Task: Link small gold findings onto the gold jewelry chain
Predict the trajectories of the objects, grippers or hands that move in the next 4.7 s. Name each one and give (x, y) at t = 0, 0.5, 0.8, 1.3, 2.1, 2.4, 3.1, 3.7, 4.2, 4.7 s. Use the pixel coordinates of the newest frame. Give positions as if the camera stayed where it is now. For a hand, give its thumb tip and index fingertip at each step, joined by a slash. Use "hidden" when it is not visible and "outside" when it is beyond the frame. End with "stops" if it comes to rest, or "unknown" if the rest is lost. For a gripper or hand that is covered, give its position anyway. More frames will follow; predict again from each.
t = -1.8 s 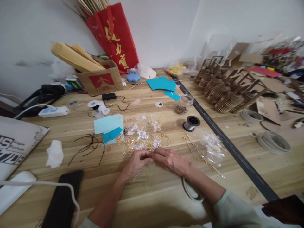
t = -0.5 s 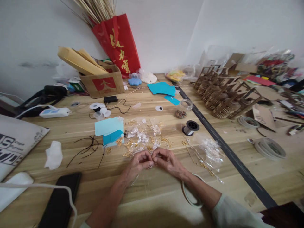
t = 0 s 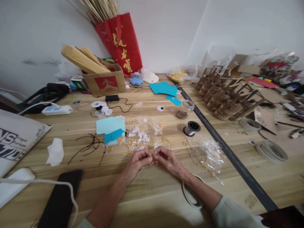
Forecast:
gold jewelry chain with small charm: (150, 163) (149, 162) (150, 162) (150, 161) (150, 164) (151, 165) (156, 169) (155, 164) (153, 159) (150, 164)
left hand: (153, 159)/(151, 162) (152, 157)/(149, 159) (153, 157)/(150, 160) (152, 160)/(152, 162) (155, 160)/(151, 162) (155, 163)/(152, 163) (158, 169)/(154, 171) (153, 161)/(153, 166) (151, 158)/(153, 163) (154, 156)/(153, 161)
right hand: (154, 156)/(155, 159) (154, 157)/(153, 160) (155, 156)/(156, 159) (154, 160)/(153, 162) (155, 160)/(152, 162) (156, 161)/(153, 164) (155, 166)/(157, 169) (156, 160)/(157, 163) (155, 158)/(155, 160) (154, 158)/(153, 160)

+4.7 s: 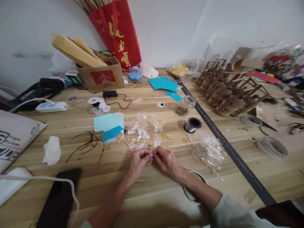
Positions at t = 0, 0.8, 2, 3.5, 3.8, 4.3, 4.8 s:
right hand: (154, 155)/(154, 158) (155, 156)/(154, 159) (154, 158)/(153, 160) (154, 155)/(154, 157) (155, 152)/(154, 152) (153, 156)/(154, 156) (155, 154)/(153, 152)

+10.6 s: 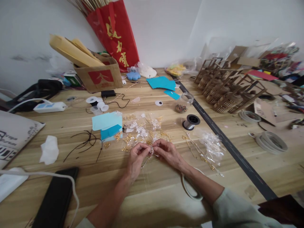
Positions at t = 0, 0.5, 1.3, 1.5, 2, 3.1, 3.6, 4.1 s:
left hand: (151, 148)/(150, 151) (150, 147)/(149, 149) (148, 146)/(148, 148) (149, 147)/(148, 149) (153, 150)/(150, 151) (150, 148)/(149, 150) (153, 151)/(150, 150) (154, 154)/(153, 153)

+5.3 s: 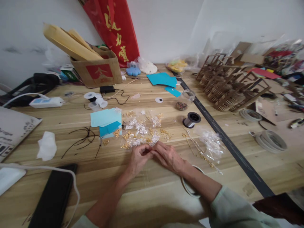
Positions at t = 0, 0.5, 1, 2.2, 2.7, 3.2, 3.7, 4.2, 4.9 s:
gold jewelry chain with small charm: (150, 153) (149, 153) (150, 153) (151, 153) (153, 154) (151, 155) (149, 156) (145, 158) (149, 153)
left hand: (157, 153)/(153, 154) (152, 149)/(150, 150) (154, 151)/(152, 153) stops
right hand: (153, 153)/(152, 155) (154, 149)/(149, 146) (154, 148)/(153, 151) (154, 150)/(151, 150) (155, 150)/(154, 152) (155, 150)/(153, 154) (154, 152)/(152, 155) (152, 158)/(148, 157) (154, 150)/(151, 150)

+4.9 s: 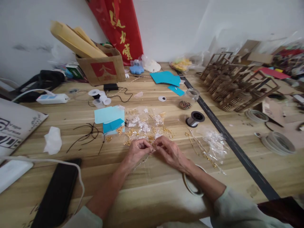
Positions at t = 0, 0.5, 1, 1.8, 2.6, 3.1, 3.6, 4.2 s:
left hand: (155, 149)/(152, 150) (155, 148)/(154, 154) (154, 149)/(157, 154) (154, 147)/(155, 153) (153, 145)/(153, 148) (155, 148)/(154, 149) (157, 150)/(153, 151) (156, 150)/(152, 151)

